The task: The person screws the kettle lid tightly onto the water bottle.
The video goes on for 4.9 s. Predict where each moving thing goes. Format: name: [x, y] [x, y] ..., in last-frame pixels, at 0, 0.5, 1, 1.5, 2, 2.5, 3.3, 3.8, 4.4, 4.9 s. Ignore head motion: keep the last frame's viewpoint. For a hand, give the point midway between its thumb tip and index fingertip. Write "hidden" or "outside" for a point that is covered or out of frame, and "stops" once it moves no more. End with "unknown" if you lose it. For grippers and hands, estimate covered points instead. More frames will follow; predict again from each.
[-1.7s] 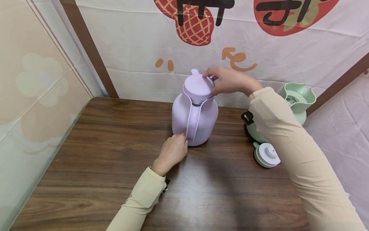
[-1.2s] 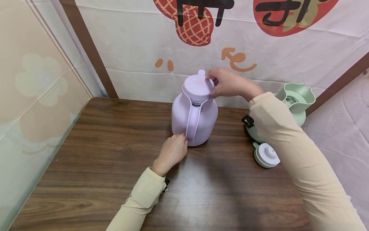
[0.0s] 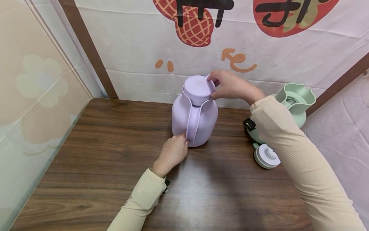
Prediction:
right hand: [202, 89] [204, 89] [202, 87] [205, 91] [208, 93] [210, 94] [201, 87] [198, 88] [202, 91] [204, 95]

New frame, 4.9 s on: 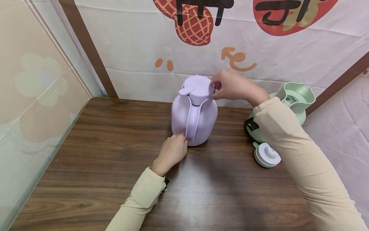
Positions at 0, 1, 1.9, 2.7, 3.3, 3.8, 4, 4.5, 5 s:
right hand: [204, 94] [199, 88] [203, 91] [199, 86] [201, 87] [203, 95] [203, 94] [202, 88] [201, 88]

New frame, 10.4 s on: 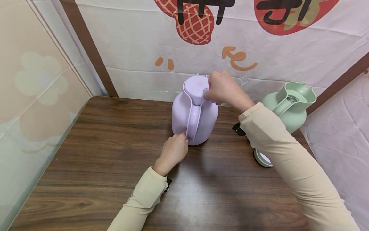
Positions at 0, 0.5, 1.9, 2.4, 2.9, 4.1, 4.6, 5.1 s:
right hand: [205, 94] [204, 94] [188, 98] [189, 96] [188, 95] [187, 97] stops

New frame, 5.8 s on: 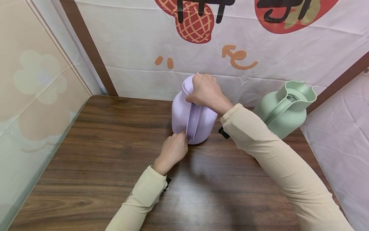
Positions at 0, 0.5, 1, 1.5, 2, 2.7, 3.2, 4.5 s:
right hand: [185, 96] [185, 96] [185, 95] [185, 97] [189, 98] [199, 106] [204, 138] [211, 164]

